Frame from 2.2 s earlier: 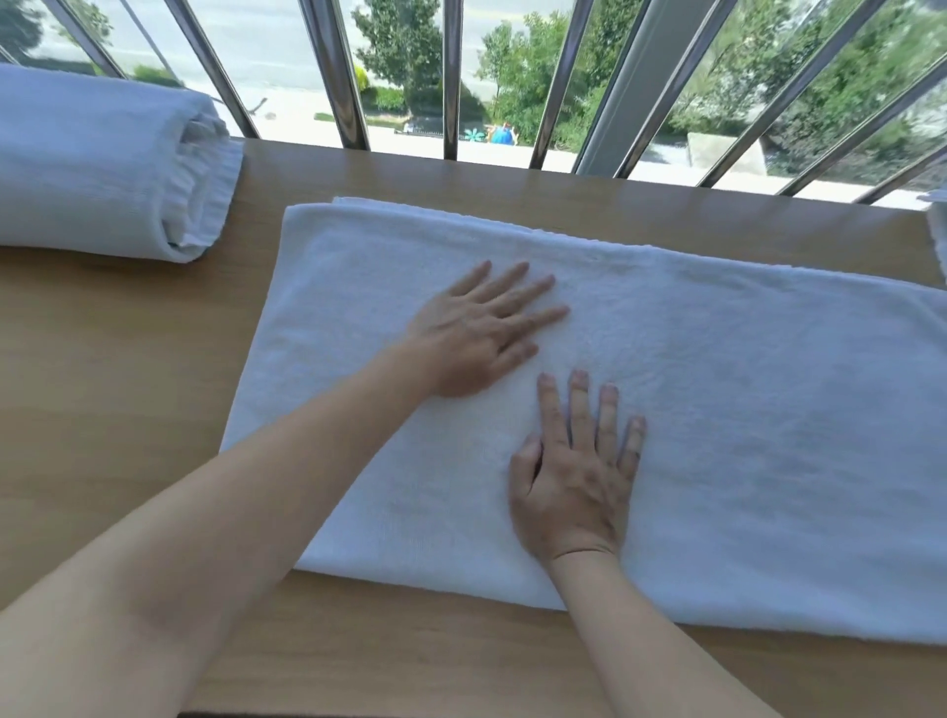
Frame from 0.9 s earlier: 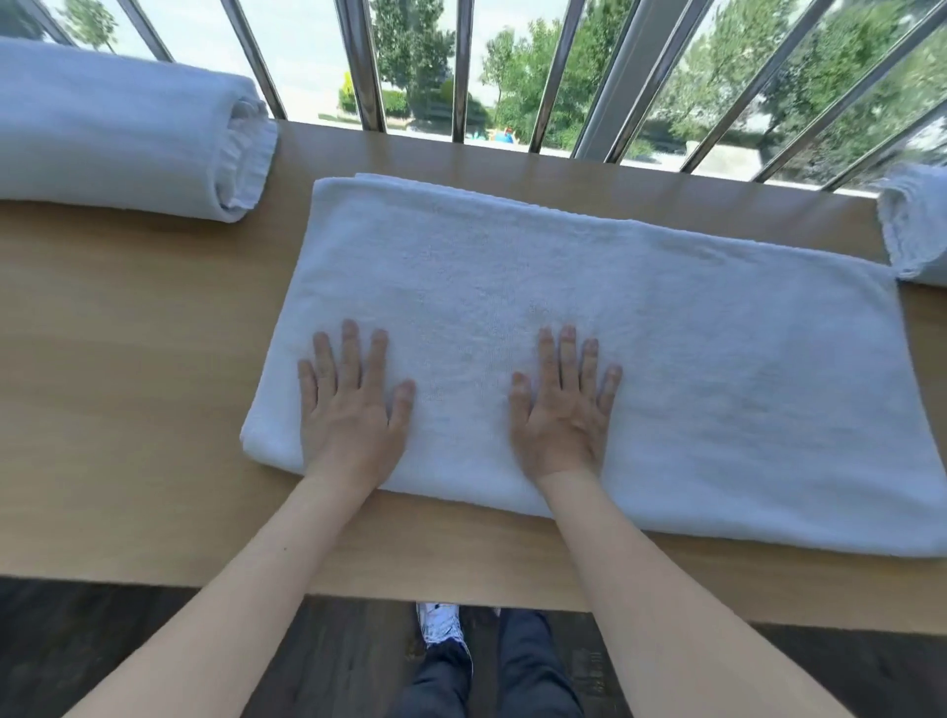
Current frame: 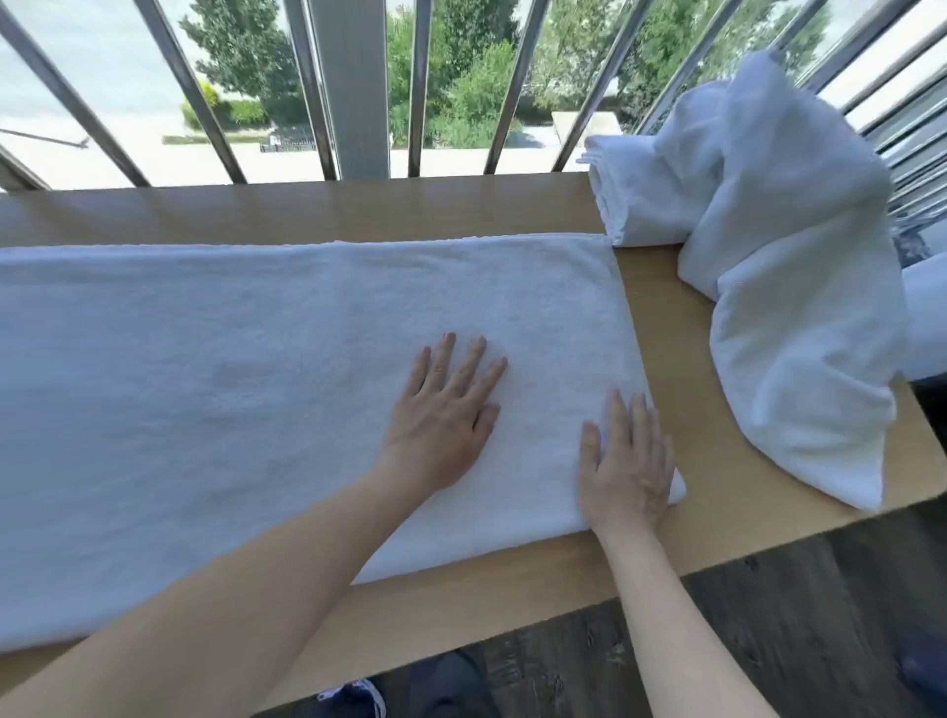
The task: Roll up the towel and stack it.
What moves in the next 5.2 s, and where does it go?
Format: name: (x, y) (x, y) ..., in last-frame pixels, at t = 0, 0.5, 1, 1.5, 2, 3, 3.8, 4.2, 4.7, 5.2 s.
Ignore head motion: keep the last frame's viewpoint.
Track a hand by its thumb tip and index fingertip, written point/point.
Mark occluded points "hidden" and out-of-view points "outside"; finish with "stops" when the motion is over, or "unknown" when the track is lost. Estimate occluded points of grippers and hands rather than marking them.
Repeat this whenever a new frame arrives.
white towel with embossed logo: (252, 407) (341, 335) (280, 294) (323, 411) outside (26, 423) (102, 430) (108, 394) (108, 364) (160, 351)
left hand: (494, 400)/(496, 350) (611, 291)/(580, 274) (639, 249)/(588, 236) (420, 192)/(410, 206) outside outside (4, 423)/outside (15, 459)/outside (105, 440)/(53, 377) (119, 427)/(80, 361)
right hand: (591, 424)/(617, 391) (640, 390)/(632, 424) (546, 379)/(550, 387) (359, 400)/(393, 404) outside (44, 430)/(26, 423) (104, 514)/(131, 460) (149, 470)/(157, 409) (144, 411)/(122, 353) (251, 219)/(265, 176)

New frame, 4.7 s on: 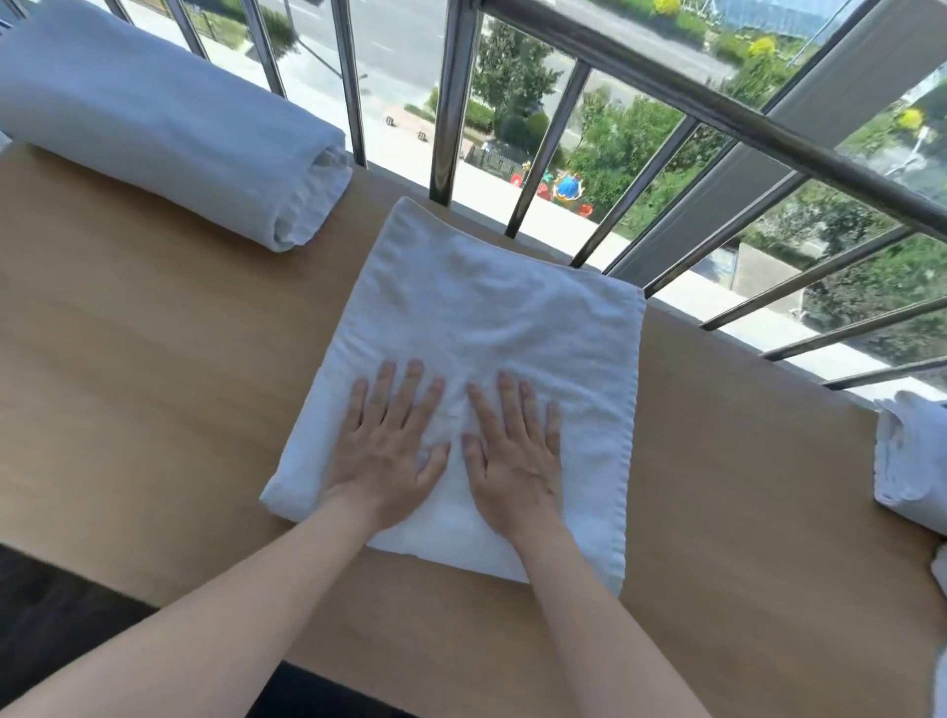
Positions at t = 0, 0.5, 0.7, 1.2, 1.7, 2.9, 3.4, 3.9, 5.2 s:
white towel with embossed logo: (471, 385) (487, 383) (486, 381) (487, 382) (489, 376) (493, 371) (487, 374) (485, 397) (465, 407)
left hand: (441, 440)/(431, 373) (443, 428)/(443, 365) (441, 429)/(441, 365) (441, 426)/(443, 362) (444, 429)/(445, 365) (460, 241)/(459, 203) (427, 413)/(440, 359) (357, 466)/(375, 414) (309, 448)/(343, 394)
right hand: (472, 433)/(481, 381) (597, 318)/(619, 287) (556, 305)/(580, 265) (594, 308)/(622, 286) (526, 436)/(561, 396) (450, 410)/(491, 369) (460, 415)/(495, 379) (552, 536)/(585, 496) (510, 534)/(497, 522)

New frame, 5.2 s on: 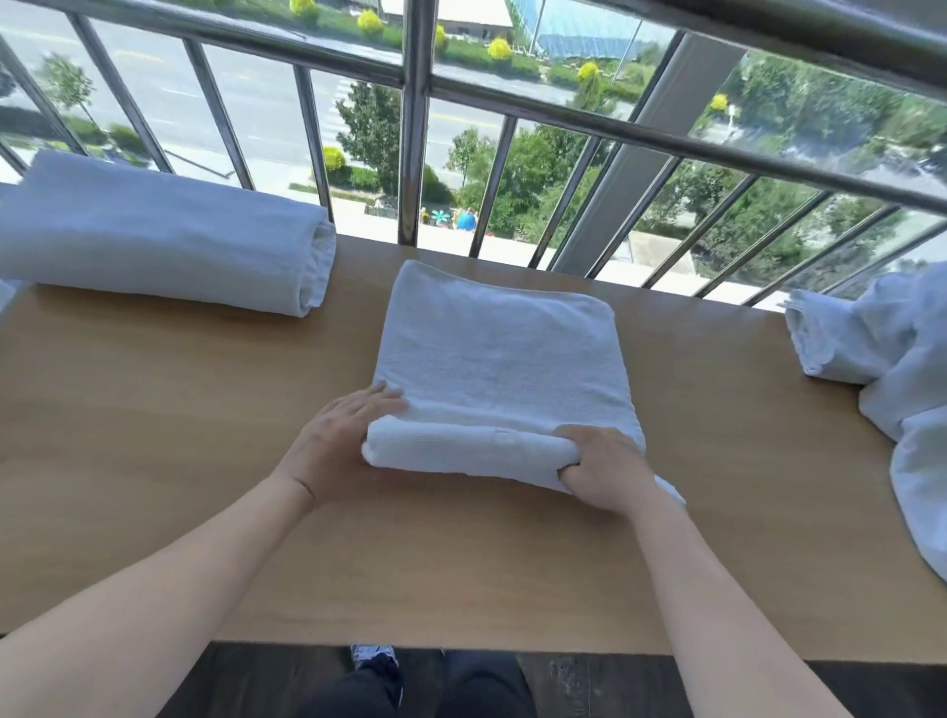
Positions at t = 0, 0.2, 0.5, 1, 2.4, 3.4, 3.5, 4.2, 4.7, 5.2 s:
white towel with embossed logo: (506, 385) (516, 374) (534, 344) (533, 307) (550, 291) (547, 303) (545, 305) (111, 81) (38, 130) (41, 134)
left hand: (389, 461)/(405, 408) (427, 420)/(409, 418) (431, 351)/(403, 382) (431, 302)/(399, 350) (514, 311)/(505, 281) (438, 276)/(388, 319) (438, 274)/(398, 319) (96, 61)/(123, 144) (13, 114)/(23, 191) (36, 126)/(21, 173)
right hand: (574, 469)/(561, 465) (590, 448)/(580, 452) (591, 373)/(601, 372) (551, 294)/(554, 296) (522, 314)/(519, 288) (595, 305)/(628, 294) (603, 307)/(630, 294) (417, 159)/(457, 143) (283, 180)/(316, 169) (283, 175)/(317, 166)

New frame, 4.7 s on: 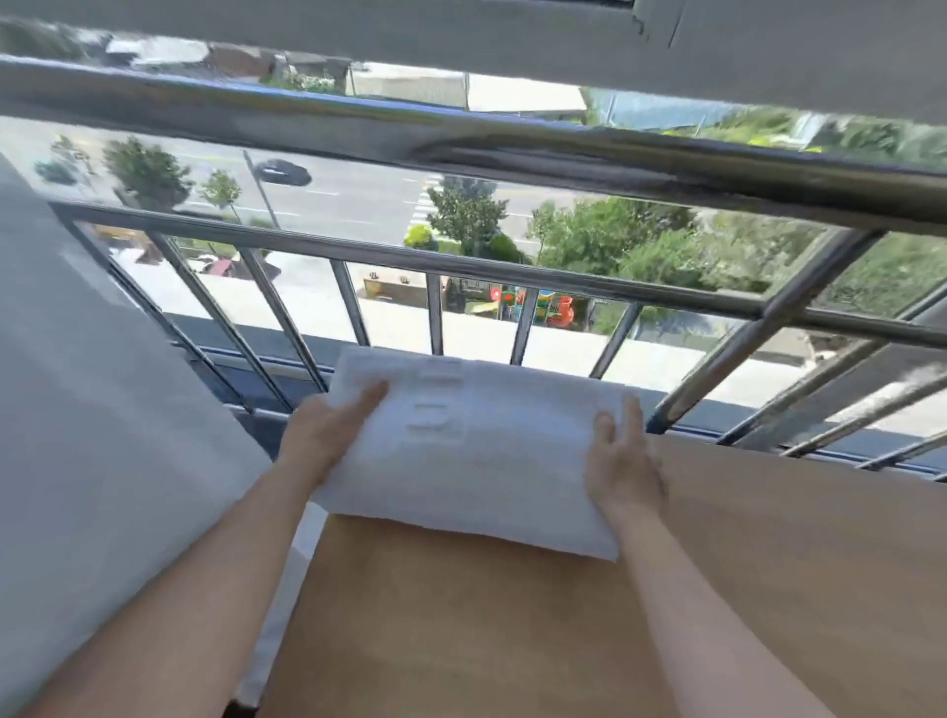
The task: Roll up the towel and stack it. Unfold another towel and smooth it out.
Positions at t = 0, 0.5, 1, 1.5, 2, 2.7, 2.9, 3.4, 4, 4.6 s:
white towel with embossed logo: (476, 447) (473, 445) (472, 437) (447, 419) stops
left hand: (384, 375)/(353, 420) (386, 374)/(346, 398) (494, 442)/(445, 395) outside outside outside outside outside outside outside
right hand: (610, 415)/(627, 391) (612, 411)/(629, 388) (632, 470)/(642, 419) outside outside outside outside outside outside outside

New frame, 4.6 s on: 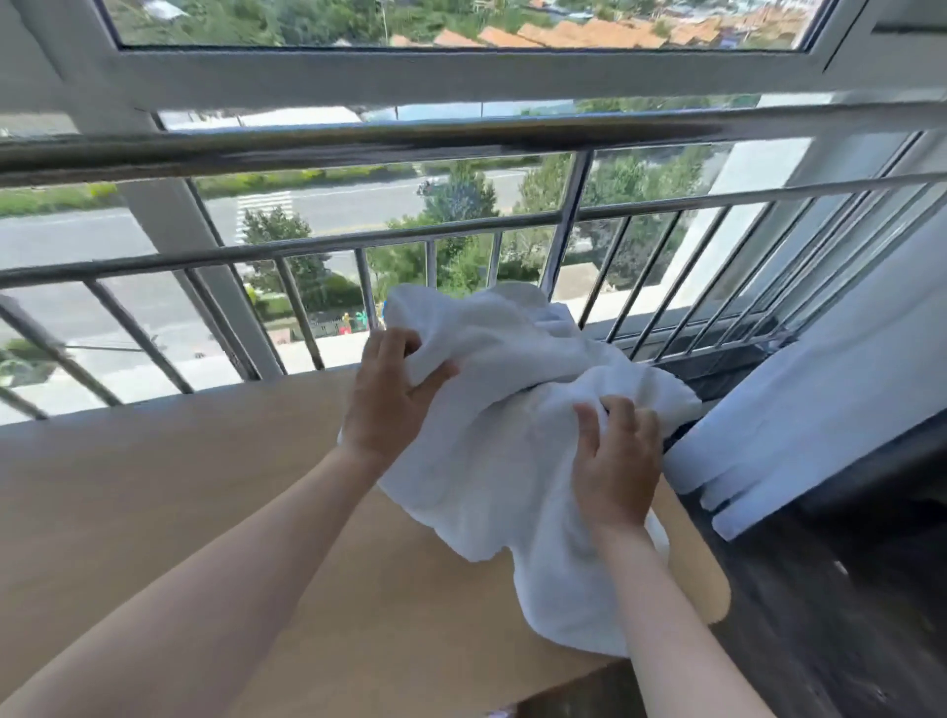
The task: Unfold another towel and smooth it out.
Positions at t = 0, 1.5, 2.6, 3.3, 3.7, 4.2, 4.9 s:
white bath towel: (511, 452) (74, 634) (80, 630) (45, 625) (39, 634) (66, 627) (64, 630)
left hand: (452, 362)/(416, 354) outside outside outside outside outside outside
right hand: (585, 405)/(598, 411) (57, 586)/(78, 568) outside outside outside outside outside

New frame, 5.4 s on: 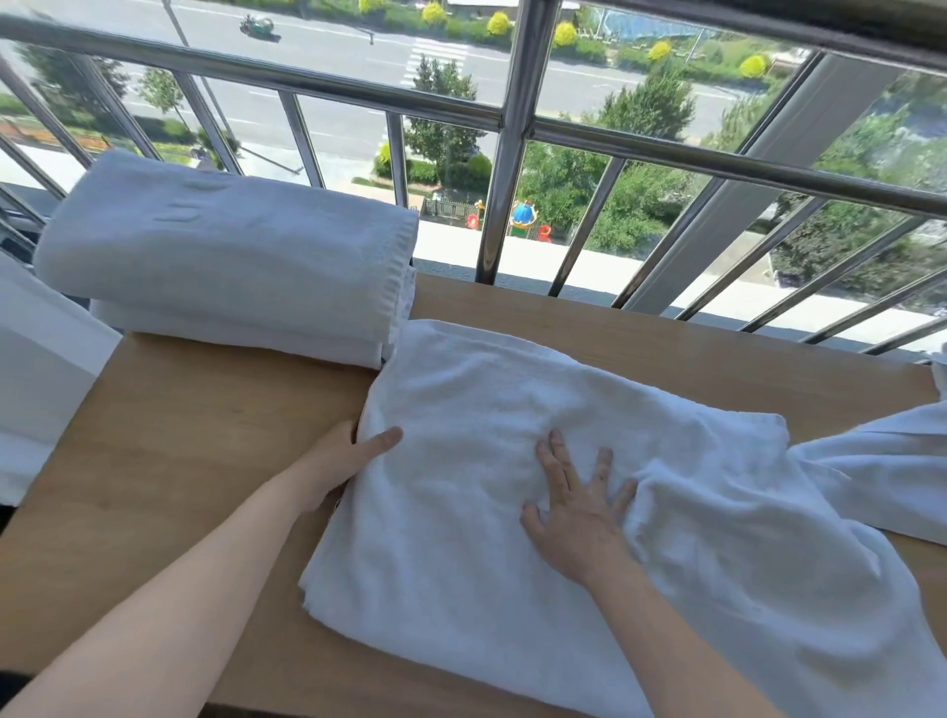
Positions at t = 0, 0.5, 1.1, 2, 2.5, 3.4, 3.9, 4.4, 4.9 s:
white bath towel: (614, 526) (617, 544) (634, 547) (631, 553) (619, 549) (606, 557) (598, 536) (676, 526) (694, 521)
white crumpled towel: (888, 466) (888, 466) (888, 466) (888, 466) (888, 466) (888, 466) (888, 466) (888, 466) outside
left hand: (407, 431)/(393, 429) (389, 436)/(405, 449) (420, 431)/(413, 447) (404, 413)/(409, 420) (412, 403)/(395, 405) (524, 524)/(509, 468) (785, 565)/(776, 493) (858, 494)/(825, 448) (855, 508)/(835, 462)
right hand: (530, 501)/(542, 440) (559, 541)/(563, 475) (581, 551)/(584, 494) (575, 540)/(592, 482) (533, 500)/(555, 449) (587, 537)/(596, 485) (858, 542)/(859, 521) (915, 524)/(917, 486) (907, 509)/(880, 478)

